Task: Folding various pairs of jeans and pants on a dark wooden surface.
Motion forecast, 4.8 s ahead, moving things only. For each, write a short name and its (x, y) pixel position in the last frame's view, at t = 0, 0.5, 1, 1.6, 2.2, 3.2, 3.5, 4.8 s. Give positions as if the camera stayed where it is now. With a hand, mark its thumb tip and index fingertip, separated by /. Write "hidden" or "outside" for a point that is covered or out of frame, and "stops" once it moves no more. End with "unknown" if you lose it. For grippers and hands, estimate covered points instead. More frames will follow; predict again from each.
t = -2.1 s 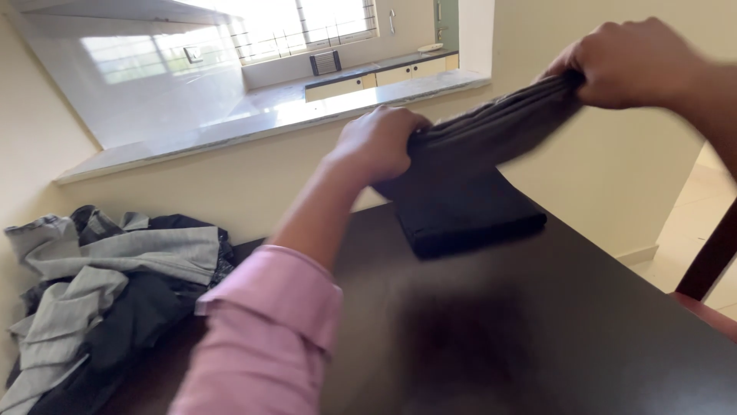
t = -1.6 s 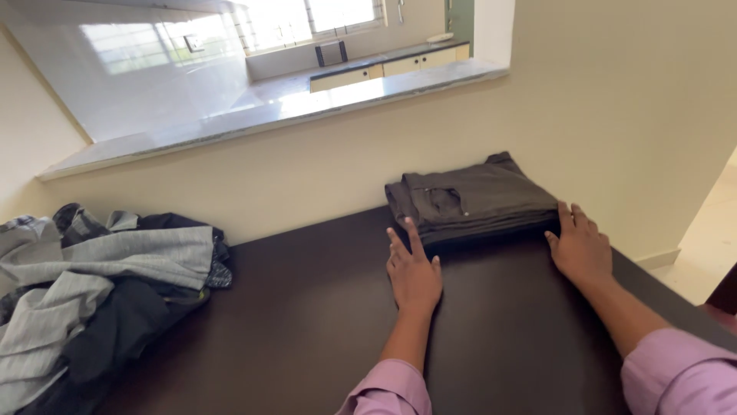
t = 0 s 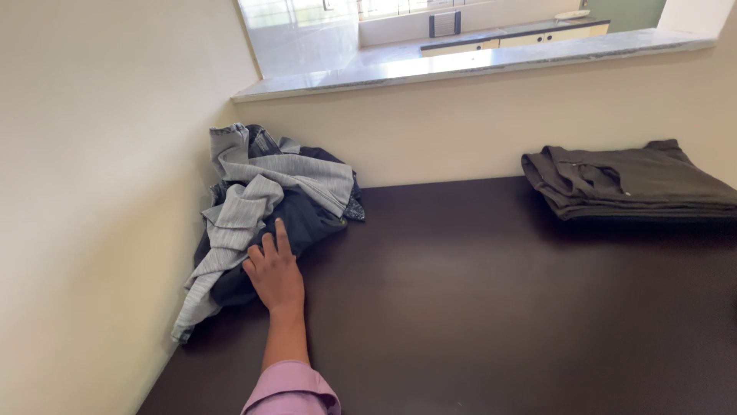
black jeans: (290, 231) (274, 228) (337, 243) (373, 268) (409, 273) (441, 273) (478, 280) (586, 327)
left hand: (289, 257)/(281, 228) (252, 227)/(247, 224) (426, 223)/(426, 220) (380, 267)/(375, 254) (312, 292)/(269, 251) (273, 277)/(268, 278) (383, 297)/(375, 307) (355, 264)/(348, 250)

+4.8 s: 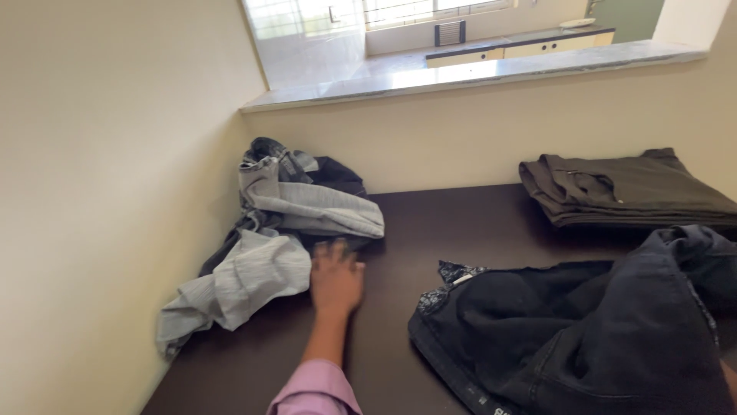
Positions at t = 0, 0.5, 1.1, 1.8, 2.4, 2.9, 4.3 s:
black jeans: (587, 329) (578, 327) (590, 322) (486, 313) (485, 303) (488, 301) (509, 303)
left hand: (359, 266)/(353, 253) (327, 268)/(323, 260) outside/(562, 362) (309, 307)/(319, 301) (320, 297)/(344, 293) (328, 300)/(339, 279) (352, 298)/(332, 285)
right hand: (654, 270)/(636, 260) (655, 298)/(658, 285) (634, 288)/(653, 263) (596, 373)/(581, 331) (726, 309)/(721, 273) unknown

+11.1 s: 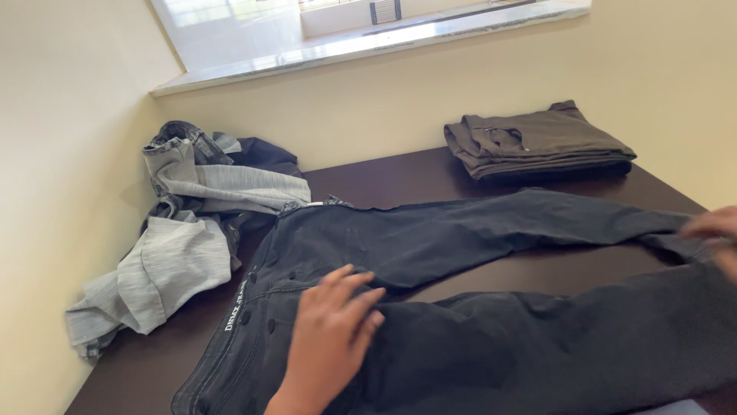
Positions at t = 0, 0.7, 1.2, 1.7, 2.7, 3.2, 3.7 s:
black jeans: (432, 311) (423, 310) (421, 300) (417, 296) (405, 274) (396, 257) (401, 265)
left hand: (381, 320)/(380, 291) (367, 326)/(354, 326) (357, 329)/(356, 305) (356, 328)/(357, 304) (344, 259)/(335, 258) (262, 221)/(261, 219) (278, 233)/(272, 221)
right hand: (680, 249)/(658, 237) (625, 192)/(630, 190) (574, 234)/(581, 214) (603, 266)/(587, 243) unknown

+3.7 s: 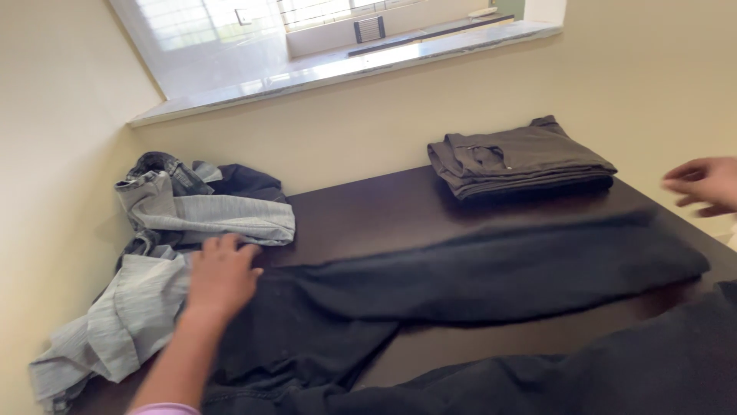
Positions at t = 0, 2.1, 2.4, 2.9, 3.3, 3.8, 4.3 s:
black jeans: (397, 305) (421, 313) (412, 316) (413, 307) (408, 303) stops
left hand: (263, 266)/(257, 253) (271, 262)/(272, 249) (346, 276)/(340, 260) (346, 296)/(332, 269) (344, 295)/(333, 267) (342, 293)/(330, 268) (333, 287)/(319, 268)
right hand: (658, 184)/(661, 179) (677, 170)/(669, 156) (581, 202)/(578, 195) (572, 227)/(580, 212) (359, 304)/(359, 266) (539, 229)/(545, 204) (573, 217)/(586, 196)

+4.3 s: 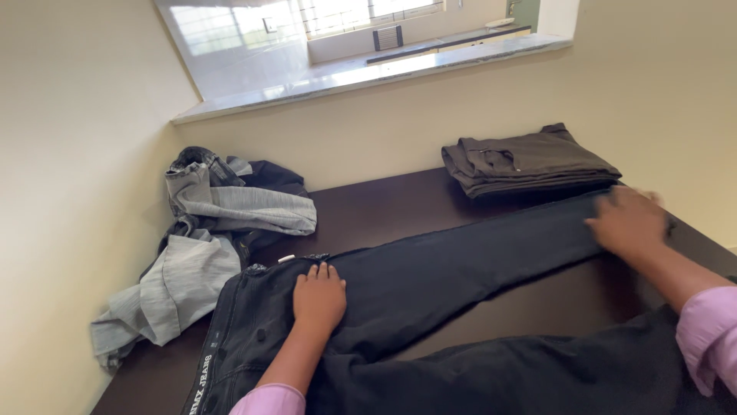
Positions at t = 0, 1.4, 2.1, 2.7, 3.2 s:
left hand: (344, 279)/(331, 261) (376, 289)/(366, 262) (373, 285)/(363, 262) (371, 267)/(362, 244) (363, 263)/(356, 243)
right hand: (582, 222)/(597, 203) (485, 282)/(478, 249) (540, 243)/(536, 218) (586, 221)/(591, 199) (589, 218)/(594, 200)

